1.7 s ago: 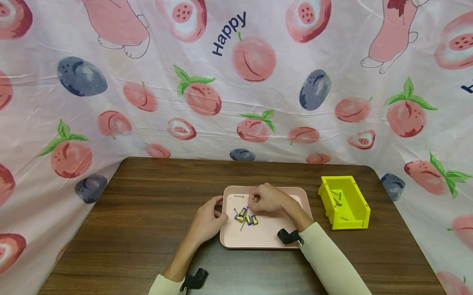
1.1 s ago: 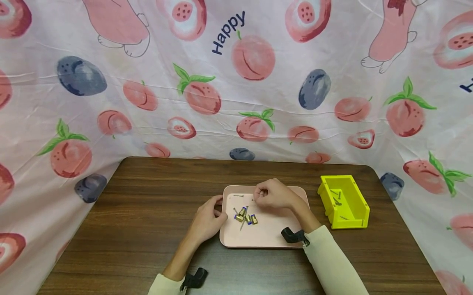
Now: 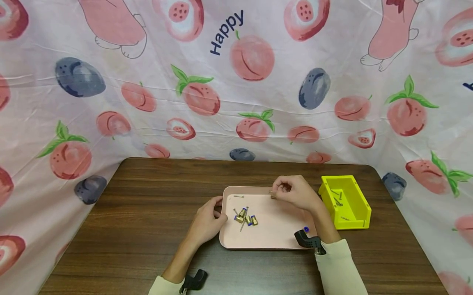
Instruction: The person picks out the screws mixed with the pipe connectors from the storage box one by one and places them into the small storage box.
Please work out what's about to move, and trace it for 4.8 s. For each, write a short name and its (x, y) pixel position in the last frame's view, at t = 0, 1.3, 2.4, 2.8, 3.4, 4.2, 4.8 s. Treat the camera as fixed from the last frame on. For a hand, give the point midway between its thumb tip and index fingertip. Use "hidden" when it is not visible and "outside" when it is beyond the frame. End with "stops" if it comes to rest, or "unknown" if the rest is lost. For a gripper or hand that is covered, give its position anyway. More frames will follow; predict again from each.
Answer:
small metal screw: (271, 192) (306, 180) (344, 182) (341, 193) hidden hidden hidden
right hand: (266, 193) (300, 181) (337, 181) (338, 183) (336, 180) (305, 177) (282, 182)

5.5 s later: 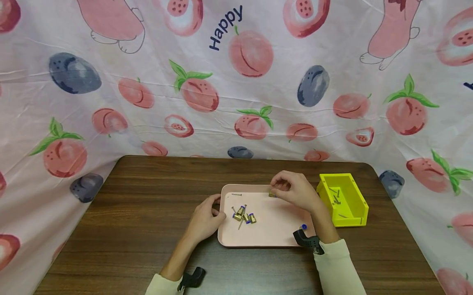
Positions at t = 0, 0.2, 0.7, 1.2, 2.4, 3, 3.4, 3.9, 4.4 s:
small metal screw: (245, 207) (245, 207) (245, 207) (245, 207) (245, 207) (248, 211) (249, 210) (251, 206) (262, 197)
right hand: (263, 188) (259, 189) (248, 191) (239, 196) (241, 205) (246, 210) (248, 207) (250, 204) (258, 197)

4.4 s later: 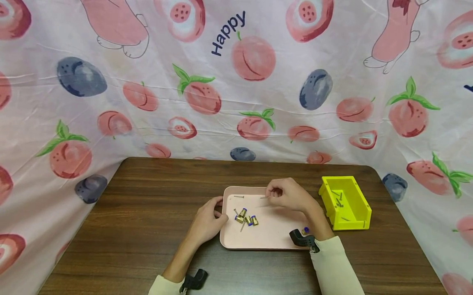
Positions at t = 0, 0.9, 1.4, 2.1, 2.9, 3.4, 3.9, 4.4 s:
small metal screw: (264, 197) (289, 189) (303, 187) (332, 186) (345, 192) hidden hidden hidden
right hand: (260, 198) (283, 191) (297, 187) (324, 184) (340, 187) (342, 187) (326, 176) (307, 172)

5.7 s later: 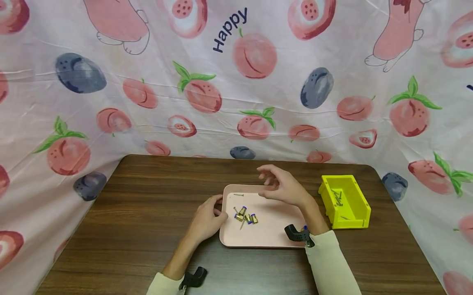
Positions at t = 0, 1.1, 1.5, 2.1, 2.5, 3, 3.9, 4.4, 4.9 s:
small metal screw: (239, 194) (239, 194) (239, 193) (239, 202) (240, 202) (243, 197) (258, 192) (273, 185) (290, 181)
right hand: (250, 181) (235, 196) (234, 197) (236, 200) (238, 200) (241, 197) (255, 193) (269, 187) (286, 183)

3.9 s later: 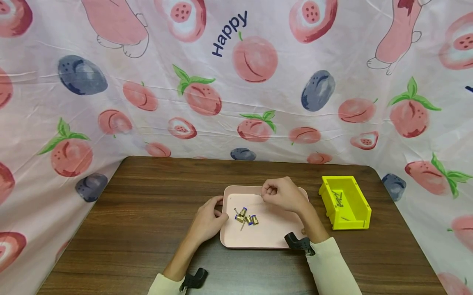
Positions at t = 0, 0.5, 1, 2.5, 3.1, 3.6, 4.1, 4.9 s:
small metal screw: (259, 195) (274, 188) (291, 183) (346, 188) hidden hidden hidden hidden
right hand: (256, 196) (270, 190) (287, 186) (342, 186) (340, 183) (319, 172) (291, 176) (255, 184)

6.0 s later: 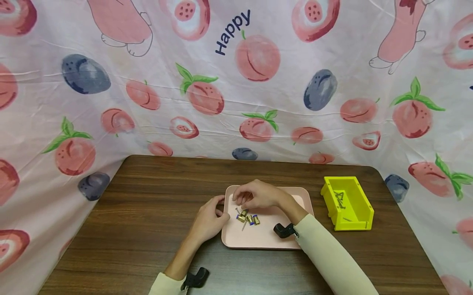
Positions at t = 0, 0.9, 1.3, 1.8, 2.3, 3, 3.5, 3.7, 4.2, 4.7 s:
small metal screw: (238, 211) (241, 210) (242, 211) (244, 208) (246, 205) (251, 201) (257, 199) (259, 198) (265, 194) (273, 191)
right hand: (231, 204) (236, 207) (240, 207) (242, 207) (244, 204) (250, 201) (254, 198) (256, 198) (261, 194) (268, 192)

